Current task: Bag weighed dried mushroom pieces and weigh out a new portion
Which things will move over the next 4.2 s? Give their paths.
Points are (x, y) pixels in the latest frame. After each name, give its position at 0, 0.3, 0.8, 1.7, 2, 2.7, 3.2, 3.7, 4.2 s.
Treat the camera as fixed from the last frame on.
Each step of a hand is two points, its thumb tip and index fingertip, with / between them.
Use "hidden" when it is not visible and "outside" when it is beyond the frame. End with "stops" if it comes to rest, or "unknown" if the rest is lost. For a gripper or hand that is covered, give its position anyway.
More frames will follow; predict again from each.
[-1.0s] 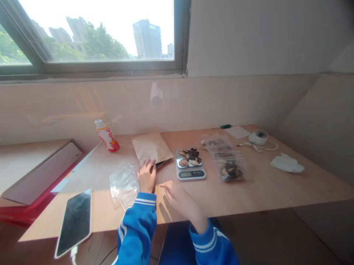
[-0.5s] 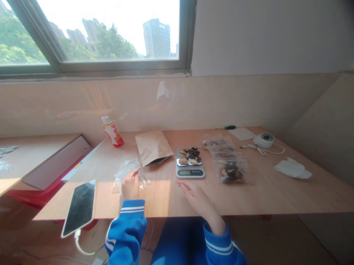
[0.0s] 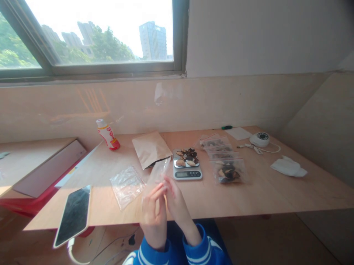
clear zip bag: (159, 175) (165, 170) (181, 171) (166, 167) (168, 168) (164, 169) (164, 170) (165, 172) (164, 173)
pale dried mushroom slice: (191, 163) (191, 163) (192, 161) (194, 157) (169, 157) hidden hidden hidden hidden
bunch of brown dried mushroom pieces: (181, 160) (181, 160) (181, 160) (181, 160) (181, 160) (181, 160) (183, 159) (157, 159) hidden
left hand: (161, 195)/(164, 186) (175, 190)/(169, 174) (165, 175)/(167, 173) (159, 173)/(157, 171) (163, 173)/(161, 169) (159, 173)/(157, 170) stops
right hand: (166, 181)/(161, 176) (179, 177)/(172, 175) (199, 167)/(192, 165) (192, 158)/(193, 156) (172, 161)/(168, 152) (180, 164)/(183, 154) (183, 161)/(184, 158) (169, 163)/(168, 146) (181, 159)/(180, 149)

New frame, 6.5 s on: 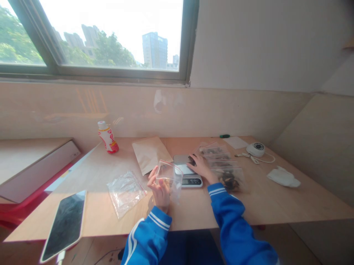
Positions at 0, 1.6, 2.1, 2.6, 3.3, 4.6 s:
clear zip bag: (170, 180) (167, 179) (183, 186) (188, 197) (193, 201) (187, 199)
left hand: (161, 180)/(159, 177) (155, 181)/(151, 178) (168, 178)/(169, 177) (168, 181)/(170, 182) (170, 189)/(169, 191) (170, 188)/(168, 186)
right hand: (188, 162)/(188, 155) (169, 182)/(175, 165) (200, 181)/(192, 174) (208, 185)/(206, 185) (217, 186)/(215, 188) (208, 186)/(204, 184)

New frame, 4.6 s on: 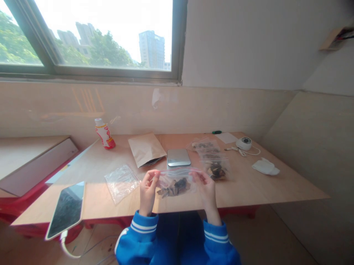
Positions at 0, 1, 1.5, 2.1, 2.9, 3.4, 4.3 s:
left hand: (160, 174)/(159, 173) (167, 178)/(163, 179) (167, 178)/(164, 179) (169, 178)/(167, 178) (168, 180)/(167, 183) (169, 180)/(169, 183) (171, 180)/(173, 180)
right hand: (194, 172)/(191, 172) (197, 173)/(196, 172) (189, 174)/(187, 172) (192, 175)/(191, 175) (185, 179)/(184, 179) (181, 181)/(177, 178) (177, 182)/(176, 180)

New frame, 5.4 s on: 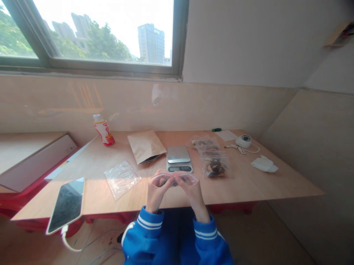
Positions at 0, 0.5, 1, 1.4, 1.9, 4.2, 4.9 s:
clear zip bag: (174, 180) (174, 179) (174, 181) (178, 187) (219, 176) (219, 173) (219, 173)
brown paper pouch: (147, 146) (147, 146) (147, 146) (147, 146) (147, 146) (153, 155) (150, 145)
left hand: (173, 178)/(173, 179) (173, 177)/(174, 178) (173, 176)/(174, 176) (166, 170)/(173, 180) (155, 164)/(156, 158) (147, 156)/(153, 151) (149, 141)/(153, 140)
right hand: (175, 176)/(173, 175) (176, 175)/(174, 177) (178, 173)/(175, 175) (195, 170)/(182, 180) (235, 161)/(231, 166) (154, 163)/(144, 164) (158, 151)/(146, 148)

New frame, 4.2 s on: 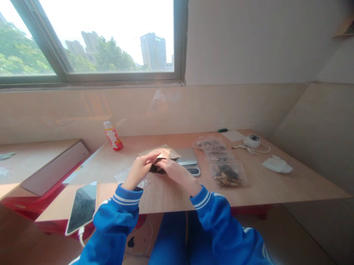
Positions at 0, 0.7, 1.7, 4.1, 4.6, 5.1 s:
brown paper pouch: (160, 158) (157, 148) (158, 146) (159, 152) (164, 155) (163, 156)
handful of mixed dried mushroom pieces: hidden (153, 144) (181, 154) (180, 147) stops
left hand: (155, 159)/(160, 154) (156, 144)/(160, 143) (153, 143)/(158, 142) (156, 163)/(164, 154) (160, 159)/(168, 151) (151, 160)/(156, 150)
right hand: (162, 166)/(152, 167) (165, 153)/(154, 151) (185, 154)/(181, 150) unknown

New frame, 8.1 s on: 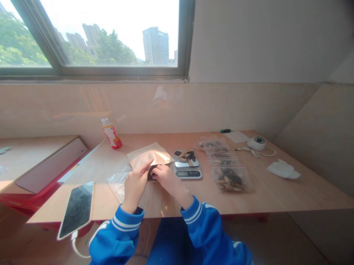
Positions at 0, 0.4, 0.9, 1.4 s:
left hand: (147, 170)/(151, 160) (150, 161)/(152, 154) (143, 156)/(145, 150) (142, 158)/(145, 151)
right hand: (152, 174)/(149, 177) (159, 170)/(153, 168) (189, 153)/(188, 148) (178, 159)/(177, 157)

